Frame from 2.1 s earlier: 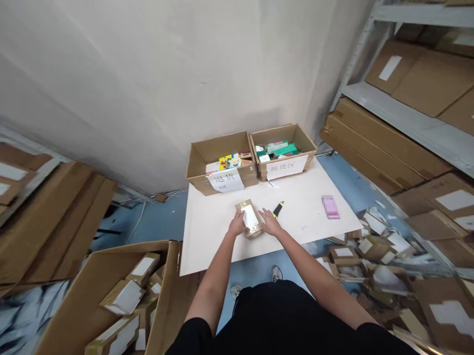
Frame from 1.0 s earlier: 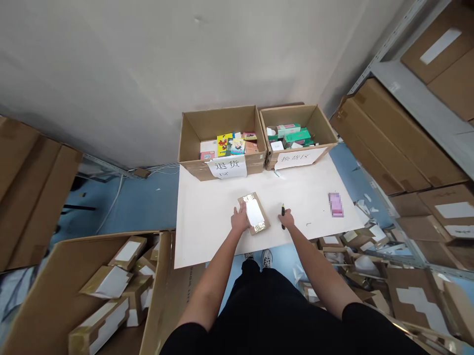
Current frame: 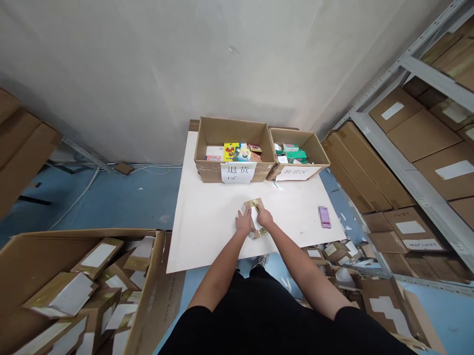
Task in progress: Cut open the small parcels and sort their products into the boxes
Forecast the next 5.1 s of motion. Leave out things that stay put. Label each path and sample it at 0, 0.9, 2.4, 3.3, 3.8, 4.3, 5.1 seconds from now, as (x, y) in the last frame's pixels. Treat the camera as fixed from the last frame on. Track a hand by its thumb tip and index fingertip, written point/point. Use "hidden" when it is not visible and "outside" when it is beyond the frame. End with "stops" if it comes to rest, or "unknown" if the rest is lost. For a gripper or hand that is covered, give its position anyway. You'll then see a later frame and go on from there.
black and yellow utility knife: (258, 210) (282, 231) (279, 231) (281, 227) (270, 203) (272, 223) (275, 221)
left hand: (257, 233)/(252, 207) (260, 231)/(256, 208) (257, 223)/(256, 211) (257, 218)/(256, 207) (249, 225)/(246, 211) (249, 224)/(251, 208) (255, 219)/(254, 208)
right hand: (259, 216)/(256, 205) (276, 235)/(285, 226) (274, 225)/(278, 232) (277, 221)/(278, 228) (263, 201)/(269, 202) (260, 223)/(265, 222) (269, 210)/(271, 218)

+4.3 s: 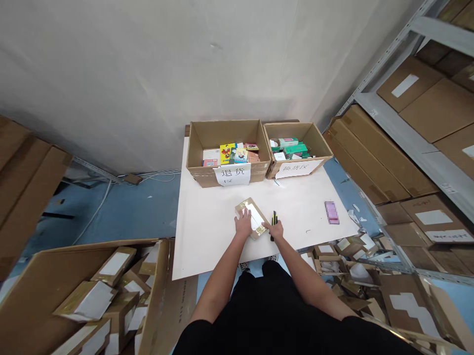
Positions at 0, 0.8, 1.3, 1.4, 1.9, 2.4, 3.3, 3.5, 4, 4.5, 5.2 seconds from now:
black and yellow utility knife: (274, 224) (276, 223) (280, 227) (277, 223) (285, 227) (276, 214) (264, 230) (262, 234) (248, 208) (247, 212) (274, 230)
left hand: (250, 227)/(251, 210) (255, 222)/(254, 210) (255, 221)/(254, 210) (255, 222)/(254, 210) (264, 222)/(259, 211) (261, 231)/(258, 215) (243, 229)/(239, 225) (233, 222)/(223, 213) (248, 232)/(242, 211) (249, 230)/(242, 210) (252, 231)/(242, 214)
right hand: (261, 225)/(267, 223) (270, 211)/(273, 219) (275, 217)/(278, 225) (271, 213)/(274, 221) (280, 217)/(282, 224) (271, 208)/(275, 211) (261, 219)/(259, 222) (257, 222)/(257, 224) (247, 211)/(246, 204) (248, 220)/(245, 211) (265, 229)/(275, 221)

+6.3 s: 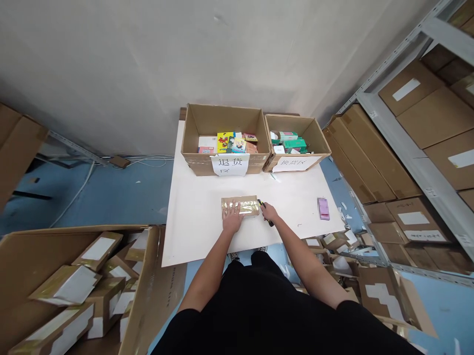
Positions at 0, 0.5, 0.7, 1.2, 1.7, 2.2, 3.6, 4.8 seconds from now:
black and yellow utility knife: (265, 212) (269, 221) (268, 213) (269, 222) (257, 201) (254, 221) (262, 207) (279, 202)
left hand: (243, 213)/(239, 203) (243, 214)/(239, 203) (243, 213)/(239, 203) (243, 212)/(240, 201) (231, 211)/(228, 203) (229, 213)/(236, 200) (246, 214)/(241, 201) (243, 207)/(235, 201)
right hand: (260, 205)/(261, 209) (264, 216)/(264, 219) (264, 208)/(264, 211) (266, 214)/(266, 218) (249, 197)/(256, 199) (246, 219)/(252, 216) (260, 213)/(262, 209) (277, 206)/(278, 198)

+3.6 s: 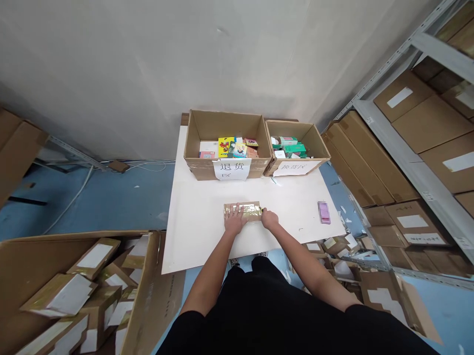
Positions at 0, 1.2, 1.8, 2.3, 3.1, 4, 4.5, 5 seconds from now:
small taped cardboard parcel: (243, 212) (245, 212) (259, 212) (259, 214) (265, 213) stops
black and yellow utility knife: (263, 212) (280, 206) stops
left hand: (247, 218)/(243, 206) (245, 212)/(237, 206) (256, 210)/(248, 210) (253, 218)/(240, 211) (267, 221)/(263, 224) (266, 234)/(264, 231) unknown
right hand: (262, 218)/(263, 214) (278, 211)/(279, 203) (265, 217)/(261, 207) (268, 218)/(267, 202) (272, 214)/(267, 207) (267, 214)/(259, 205) (266, 215)/(259, 201) (269, 228)/(257, 211)

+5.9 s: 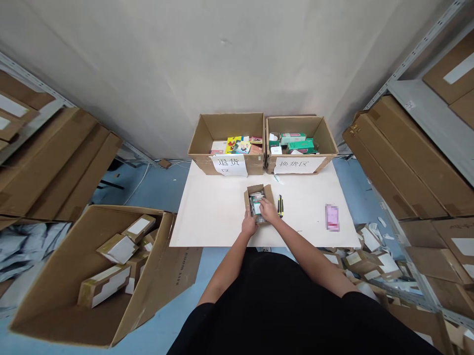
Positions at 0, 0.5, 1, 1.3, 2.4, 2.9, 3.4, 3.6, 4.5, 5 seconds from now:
small taped cardboard parcel: (258, 203) (258, 203) (250, 199) (231, 200) (217, 206) stops
green and white product carton: (258, 206) (258, 203) (261, 198) (264, 195) (257, 197) (265, 203) (265, 203) (262, 204) stops
left hand: (258, 227)/(259, 217) (258, 225)/(257, 222) (248, 219)/(249, 215) (228, 221)/(229, 218) (251, 197)/(246, 185) (256, 209)/(263, 197) (262, 209)/(265, 197) (263, 200)/(261, 198) (258, 203)/(262, 194) (262, 210)/(260, 198)
right hand: (260, 205)/(257, 201) (256, 212)/(254, 201) (262, 213)/(257, 201) (263, 207)/(262, 196) (256, 206)/(264, 194) (268, 210)/(269, 197) (264, 211)/(266, 196) (264, 211)/(263, 198) (266, 201)/(264, 197) (260, 204)/(263, 198)

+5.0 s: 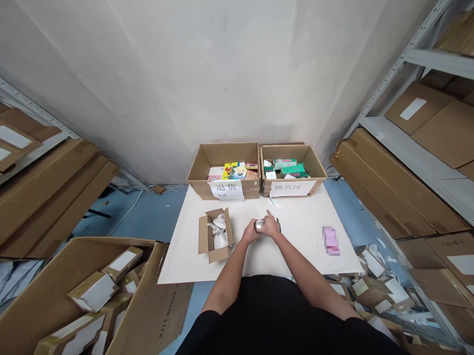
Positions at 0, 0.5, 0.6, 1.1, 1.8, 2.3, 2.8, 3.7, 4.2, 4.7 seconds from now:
white bottle with silver cap: (259, 226) (267, 206) (267, 207) (259, 209) (265, 204) (265, 197) (264, 200) (262, 216) (258, 214) (259, 223)
left hand: (261, 235)/(259, 222) (257, 220)/(253, 208) (251, 212)/(249, 201) (264, 204)/(242, 177) (273, 200)/(249, 175) (270, 196)/(247, 171) (266, 196)/(250, 172) (261, 202)/(257, 199) (259, 210)/(254, 195) (264, 228)/(259, 220)
right hand: (259, 229)/(261, 222) (267, 196)/(269, 189) (265, 197)/(268, 190) (263, 219)/(262, 191) (263, 220)/(273, 188) (260, 221)/(274, 188) (260, 218)/(273, 188) (256, 229)/(269, 202) (266, 223)/(267, 221) (264, 224)/(265, 230)

